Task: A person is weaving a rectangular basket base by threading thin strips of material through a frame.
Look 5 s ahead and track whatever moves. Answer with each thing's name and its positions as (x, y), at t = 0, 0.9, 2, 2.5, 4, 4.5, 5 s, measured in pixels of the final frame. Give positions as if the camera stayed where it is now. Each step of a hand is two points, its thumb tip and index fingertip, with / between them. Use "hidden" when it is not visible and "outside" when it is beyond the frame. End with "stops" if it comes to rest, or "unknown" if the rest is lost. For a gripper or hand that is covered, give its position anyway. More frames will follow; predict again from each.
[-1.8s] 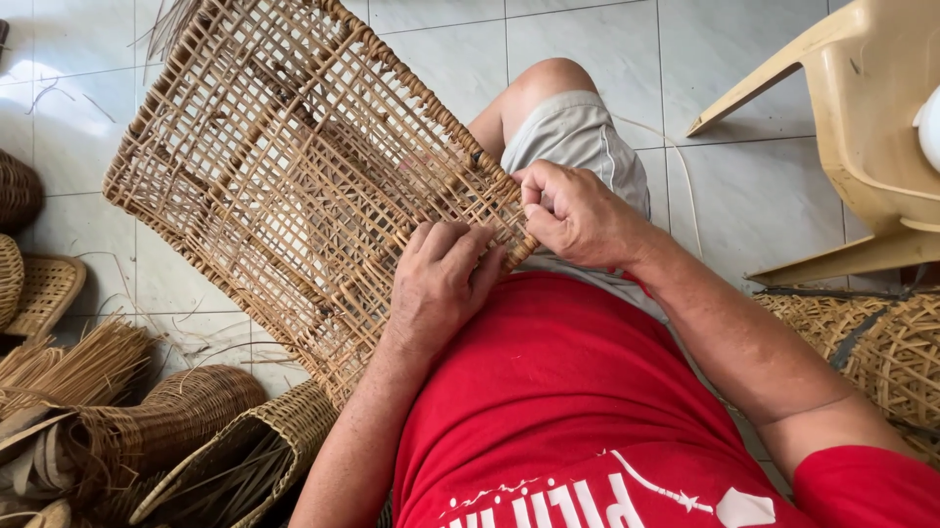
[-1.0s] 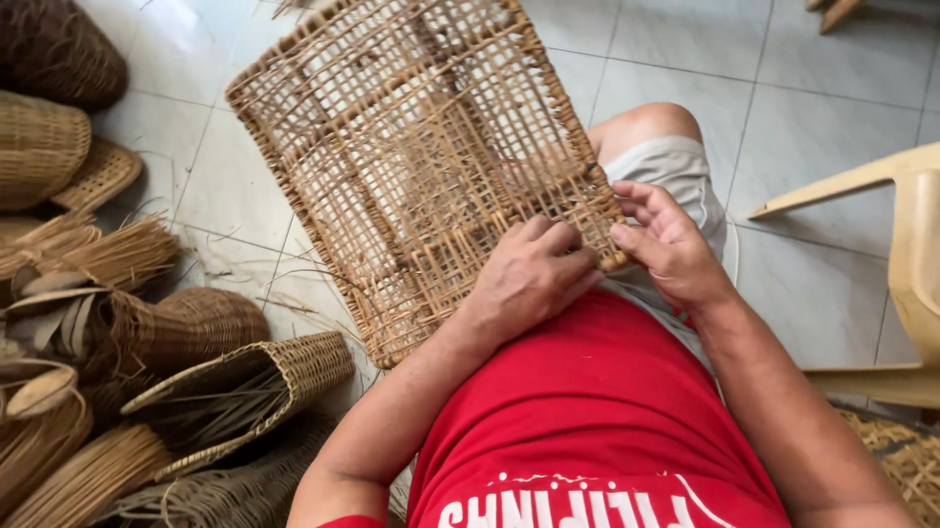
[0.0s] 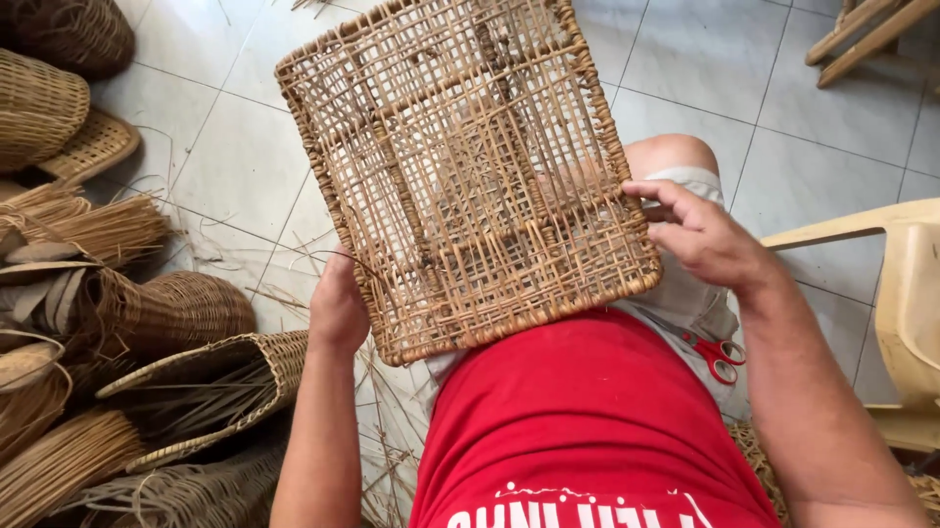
rectangular woven rattan basket base: (467, 173) (542, 143) (501, 205) (707, 123) (683, 171) (485, 200) (487, 208)
left hand: (337, 264)/(341, 242) (205, 103)/(245, 10) (320, 228)/(372, 213) (707, 416)/(631, 108) (561, 260)/(481, 79) (383, 239)/(352, 153) (318, 245)/(260, 216)
right hand: (654, 231)/(624, 183) (813, 23)/(706, 20) (635, 181)/(659, 145) (636, 97)/(615, 118) (622, 134)/(620, 112) (584, 116)/(631, 67) (595, 152)/(633, 76)

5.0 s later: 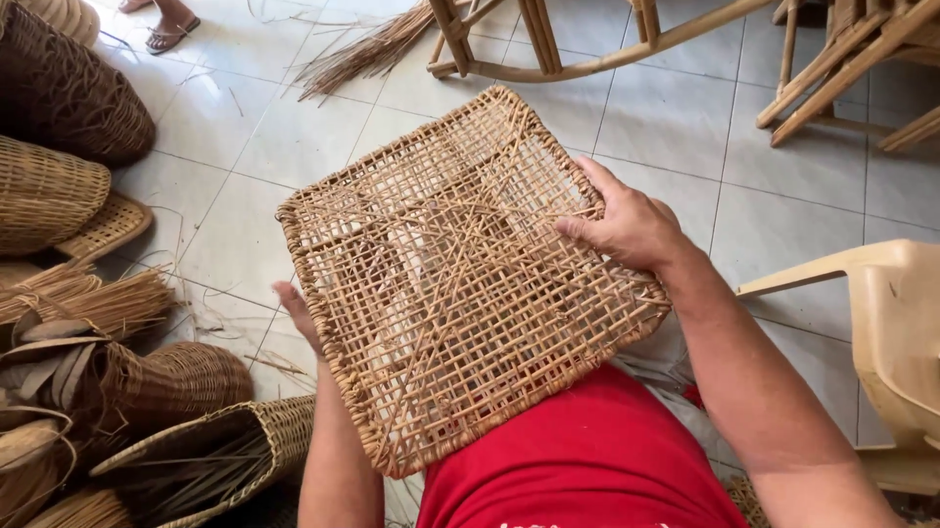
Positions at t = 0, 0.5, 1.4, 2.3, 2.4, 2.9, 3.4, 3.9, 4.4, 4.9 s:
rectangular woven rattan basket base: (467, 271) (469, 254) (490, 223) (472, 207) (470, 216) (472, 222) (469, 213) (469, 219) (434, 218) (456, 204)
left hand: (315, 311)/(262, 288) (352, 313)/(362, 273) (405, 325)/(418, 299) (498, 430)/(509, 385) (488, 442)/(501, 397) (397, 412)/(399, 407) (418, 454)/(409, 449) (252, 311)/(286, 272) (451, 514)/(436, 504) (407, 413)/(393, 408)
right hand: (553, 222)/(582, 157) (585, 203)/(572, 188) (637, 198)/(631, 188) (591, 248)/(597, 212) (586, 259)/(591, 221) (583, 274)/(585, 232) (606, 268)/(610, 237) (599, 279)/(606, 243) (468, 373)/(449, 274) (468, 363)/(415, 311)

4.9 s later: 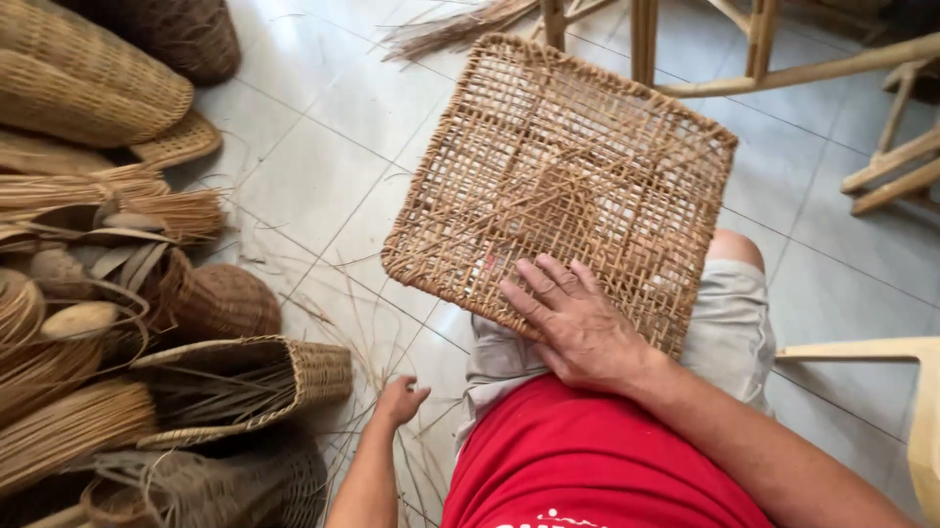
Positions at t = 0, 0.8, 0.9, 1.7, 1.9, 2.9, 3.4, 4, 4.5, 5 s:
rectangular woven rattan basket base: (566, 194) (583, 195) (583, 195) (592, 200) stops
long thin rattan strip: (96, 286) outside outside (325, 383) (336, 358) (585, 343) (651, 244) (744, 107) (826, 207) (670, 277)
left hand: (432, 387)/(416, 378) (188, 356)/(180, 352) (215, 338)/(211, 336) (612, 404)/(620, 386) (620, 420)/(626, 395) (526, 353)/(503, 340) (351, 157)/(331, 172) (605, 146)/(602, 131) (674, 321)/(672, 328) (487, 280)/(482, 267)
right hand: (535, 353)/(502, 288) (536, 345)/(500, 290) (536, 346)/(500, 290) (545, 355)/(525, 295) (565, 339)/(541, 298) unknown

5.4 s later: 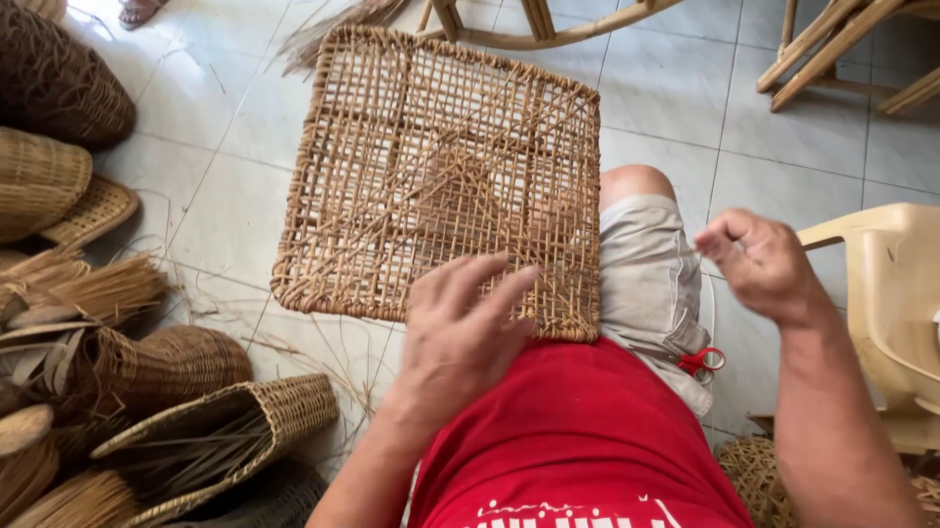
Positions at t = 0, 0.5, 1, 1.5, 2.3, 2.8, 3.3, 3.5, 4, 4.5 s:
rectangular woven rattan basket base: (446, 180) (446, 180) (446, 180) (446, 180) (446, 180) (446, 180) (465, 177) (466, 189) (458, 215) (472, 207)
long thin rattan strip: (696, 252) (606, 307) (575, 315) (564, 355) (654, 309) (678, 290) (717, 300) (719, 312) (591, 183) (594, 182)
left hand: (530, 316)/(529, 277) (452, 344)/(444, 344) (400, 353)/(402, 355) (556, 362)/(544, 362) (548, 421)/(555, 392) (523, 389)/(527, 348) (353, 247)/(289, 217) (364, 278)/(309, 250) (374, 155)/(372, 110) (447, 70)/(452, 61)
right hand: (698, 234)/(703, 257) (748, 276)/(750, 294) (773, 265)/(775, 285) (578, 362)/(556, 343) (553, 391)/(561, 392) (573, 349)/(583, 353) (600, 213)/(596, 229) (606, 205)/(600, 218) (592, 189)/(594, 200) (595, 190)/(599, 203)

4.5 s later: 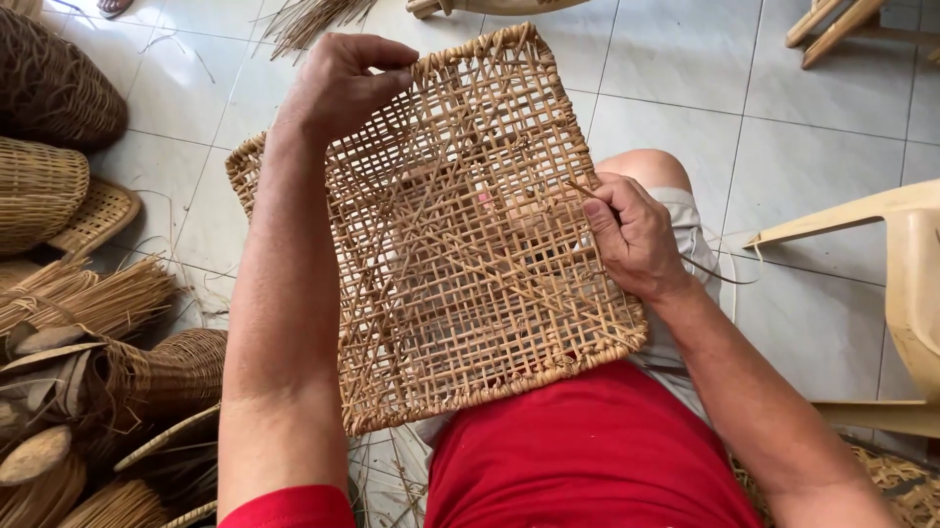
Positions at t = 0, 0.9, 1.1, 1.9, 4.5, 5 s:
rectangular woven rattan basket base: (448, 235) (444, 234) (441, 238) (442, 240) (430, 243) (425, 236)
left hand: (416, 73)/(421, 62) (424, 67)/(431, 60) (423, 67)/(427, 57) (414, 100)/(423, 63) unknown
right hand: (589, 201)/(594, 213) (589, 195)/(593, 207) (591, 194)/(594, 204) (598, 188)/(599, 199) (574, 215)/(581, 181) (575, 213)/(579, 175)

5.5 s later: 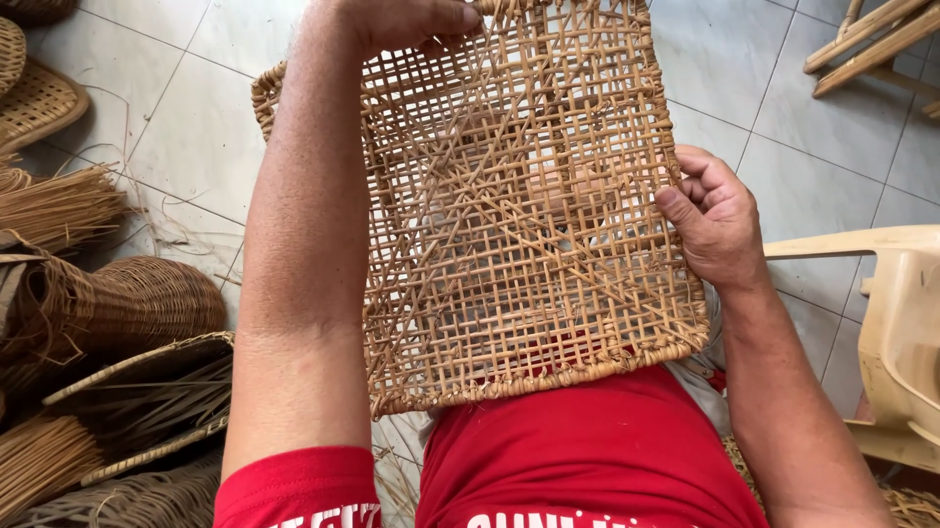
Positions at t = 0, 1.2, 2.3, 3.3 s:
rectangular woven rattan basket base: (492, 202) (491, 206) (502, 196) (468, 227)
long thin rattan strip: (673, 180) (673, 183) (673, 185) (621, 228)
left hand: (479, 19)/(462, 29) (480, 30)/(485, 8) (498, 14)/(496, 42) (460, 55)/(450, 75)
right hand: (657, 194)/(660, 153) (659, 194)/(660, 160) (652, 200)/(670, 147) (610, 236)/(622, 194)

